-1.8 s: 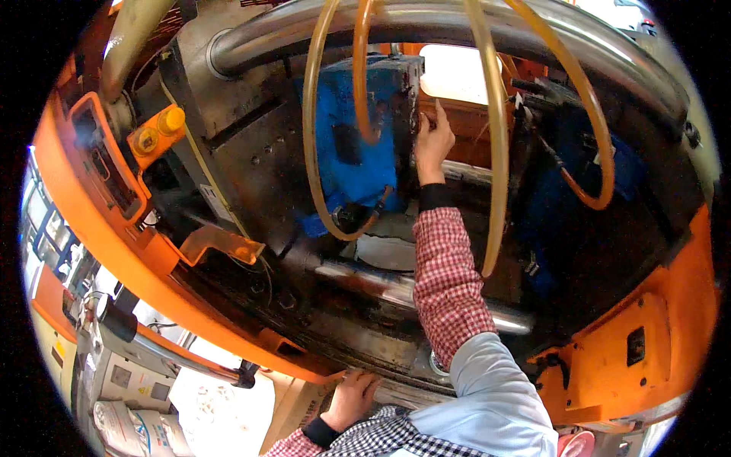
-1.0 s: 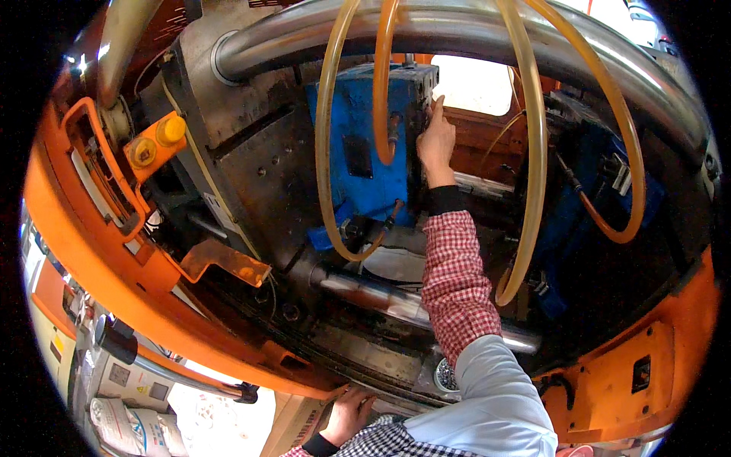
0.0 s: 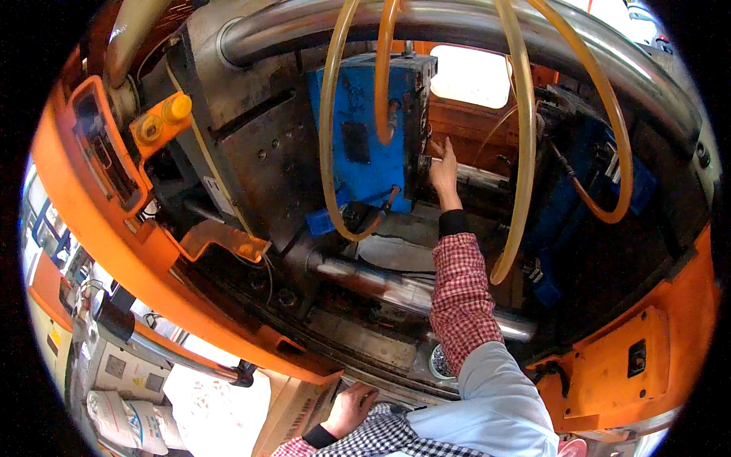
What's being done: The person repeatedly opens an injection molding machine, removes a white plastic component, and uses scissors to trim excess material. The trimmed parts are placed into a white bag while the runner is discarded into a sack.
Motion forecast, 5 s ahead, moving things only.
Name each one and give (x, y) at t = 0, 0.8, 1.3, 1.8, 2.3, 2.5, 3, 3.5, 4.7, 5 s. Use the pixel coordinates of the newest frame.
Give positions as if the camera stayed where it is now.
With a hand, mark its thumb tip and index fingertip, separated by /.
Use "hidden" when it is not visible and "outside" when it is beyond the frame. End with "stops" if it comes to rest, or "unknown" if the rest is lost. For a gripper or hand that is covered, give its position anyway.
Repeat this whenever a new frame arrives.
orange sliding machine door: (131, 268) (131, 268) (124, 213) (150, 362) hidden hidden hidden hidden hidden hidden
white molded plastic runner with parts: hidden hidden hidden hidden hidden hidden (222, 423) (215, 411) outside outside
left hand: (376, 396)/(374, 392) (295, 409)/(273, 402) (228, 353)/(233, 342) (386, 438)/(390, 435) outside/(528, 455) outside/(539, 456) (327, 437)/(324, 430) outside outside outside
right hand: (440, 164)/(451, 138) (423, 180)/(430, 154) (377, 388)/(384, 382) (393, 443)/(404, 439) (403, 443)/(411, 440) (410, 444)/(413, 437) (278, 428)/(277, 423) (238, 409)/(241, 406) outside (232, 440)/(236, 448)

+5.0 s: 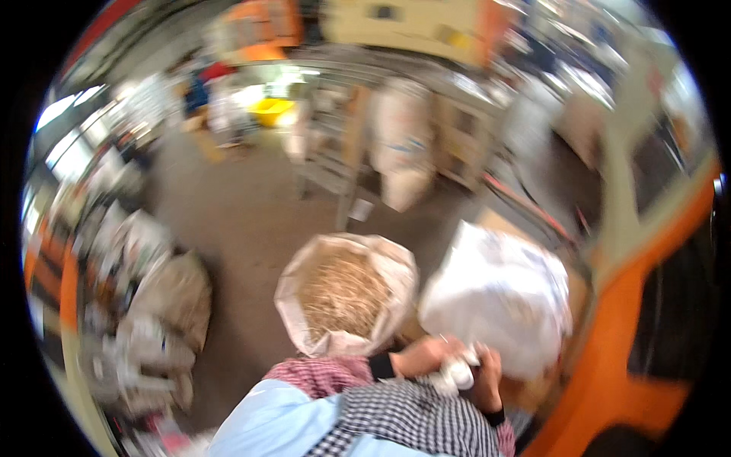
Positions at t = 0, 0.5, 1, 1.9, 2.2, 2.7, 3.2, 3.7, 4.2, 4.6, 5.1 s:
white molded plastic runner with parts: (455, 370) (449, 313) (437, 322) (443, 318) (459, 312) (448, 335) (435, 330) (413, 326) (408, 324) (419, 324) (430, 331)
left hand: (454, 353)/(460, 353) (456, 328)/(458, 335) (450, 335)/(451, 340) (445, 332)/(446, 330) (452, 337)/(457, 326) (435, 340)/(437, 335) (429, 326)/(438, 340) (431, 339)/(428, 317) (424, 332)/(421, 316) (425, 337)/(426, 329) (429, 338)/(430, 332)
right hand: (479, 347)/(468, 348) (490, 311)/(481, 314) (455, 339)/(449, 333) (458, 350)/(460, 335) (523, 307)/(525, 305) (472, 320)/(464, 309) (449, 327)/(450, 315) (439, 341)/(442, 330) (434, 347)/(437, 333) (449, 342)/(448, 343) (453, 347)/(445, 344)

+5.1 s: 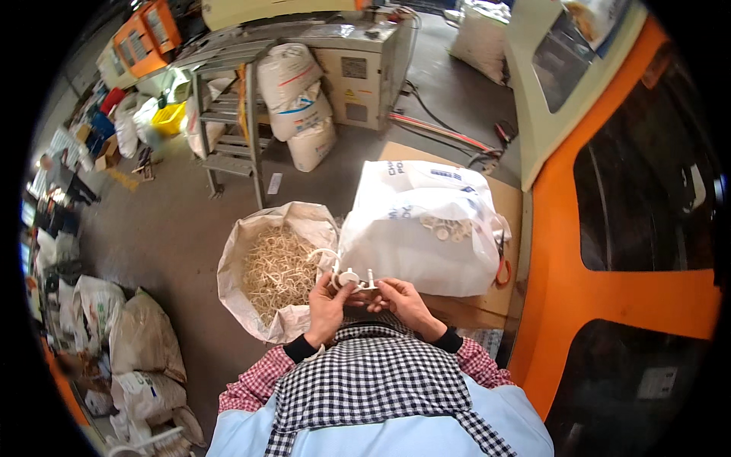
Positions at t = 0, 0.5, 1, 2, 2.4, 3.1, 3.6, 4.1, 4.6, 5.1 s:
white molded plastic runner with parts: (343, 275) (371, 287) (346, 266) (326, 268) (257, 286) hidden hidden hidden hidden hidden
small white plastic cap: hidden hidden hidden (379, 280) (383, 270) (357, 290) (421, 243) hidden hidden hidden
left hand: (350, 283)/(350, 276) (365, 291)/(369, 288) (346, 276)/(357, 275) (323, 293)/(323, 283) (263, 286)/(247, 286) (355, 296)/(362, 290) (361, 300)/(367, 301) (388, 314)/(389, 277) (407, 369)/(409, 360) (422, 401)/(428, 396)
right hand: (379, 286)/(371, 285) (391, 279)/(385, 282) (375, 279)/(362, 265) (384, 273)/(377, 281) (386, 272)/(390, 273) (360, 303)/(365, 292) (418, 244)/(422, 243) (387, 290)/(378, 283) (488, 425)/(494, 421) unknown

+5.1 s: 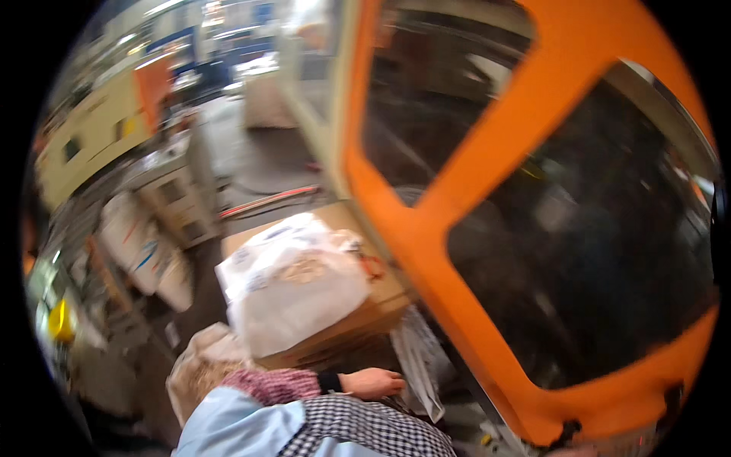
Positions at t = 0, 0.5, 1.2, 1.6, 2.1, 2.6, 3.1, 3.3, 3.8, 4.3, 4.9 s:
orange sliding machine door: (537, 194) (553, 215) (480, 127) (443, 110) (425, 109) (472, 172) (488, 209) stops
white molded plastic runner with parts: hidden hidden (610, 214) (610, 214) (595, 191) (578, 232) (340, 300) (333, 292) (371, 307) hidden hidden
left hand: (397, 397)/(398, 391) (415, 358)/(420, 353) (477, 299)/(477, 290) (445, 247)/(439, 251) (425, 240)/(419, 244) (410, 269)/(401, 246) (305, 342)/(297, 337) (316, 340)/(311, 335) (500, 349)/(505, 346) (510, 353)/(513, 354) (518, 339)/(519, 342)
right hand: (591, 440)/(606, 436) (566, 416)/(581, 409) (539, 326)/(538, 320) (578, 222)/(577, 221) (592, 204)/(586, 202) (580, 262)/(579, 258) (338, 305)/(338, 298) (335, 312)/(337, 303) (504, 366)/(506, 362) (507, 376)/(511, 371) (522, 352)/(524, 348)

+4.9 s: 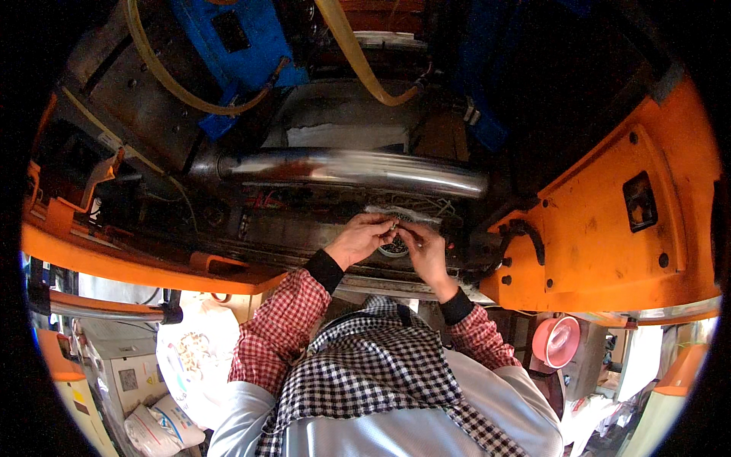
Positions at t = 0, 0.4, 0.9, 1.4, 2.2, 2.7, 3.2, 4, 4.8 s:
handful of small metal inserts: (394, 226) (392, 230) (389, 232) (387, 228) (313, 238) (305, 257) (302, 256) (299, 217) (300, 233)
left hand: (388, 221)/(394, 221) (386, 223)/(393, 221) (380, 218)/(393, 220) (379, 228)/(386, 225) (305, 232)/(316, 227) (302, 250)/(314, 243) (300, 249)/(311, 245) (289, 208)/(308, 209) (285, 224)/(306, 221)
right hand: (405, 233)/(405, 224) (406, 230)/(405, 223) (404, 230)/(403, 223) (399, 231)/(398, 222) (335, 66)/(339, 68) (324, 35)/(331, 34) (323, 39)/(324, 36) (303, 220)/(300, 208) (325, 40)/(325, 37)

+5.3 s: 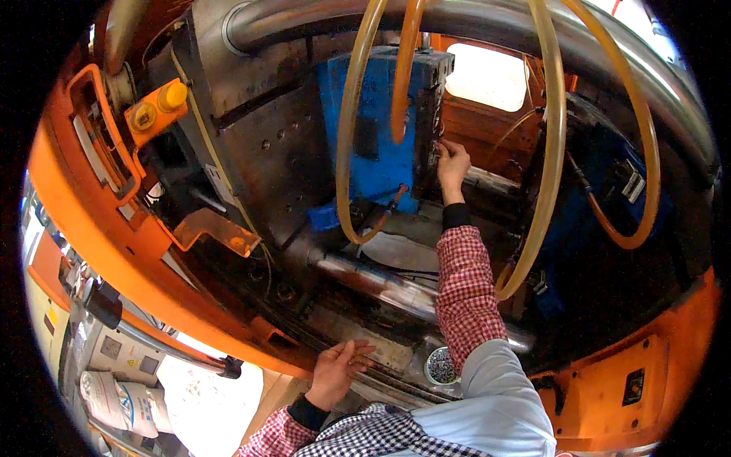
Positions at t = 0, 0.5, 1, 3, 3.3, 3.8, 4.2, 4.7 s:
handful of small metal inserts: (355, 351) (354, 350) (353, 355) (356, 351) (359, 350) (357, 359) (357, 332) (354, 334)
left hand: (351, 342)/(365, 344) (351, 342)/(365, 343) (348, 347)/(363, 347) (354, 341)/(365, 349) (358, 343)/(366, 348) (355, 350)/(362, 356) (351, 328)/(363, 340) (348, 321)/(372, 331)
right hand: (441, 145)/(444, 142) (439, 142)/(447, 135) (438, 143)/(451, 135) (440, 117)/(444, 120) (440, 123)/(442, 119) (441, 142)/(435, 124) (367, 328)/(368, 317) (400, 274)/(399, 270)

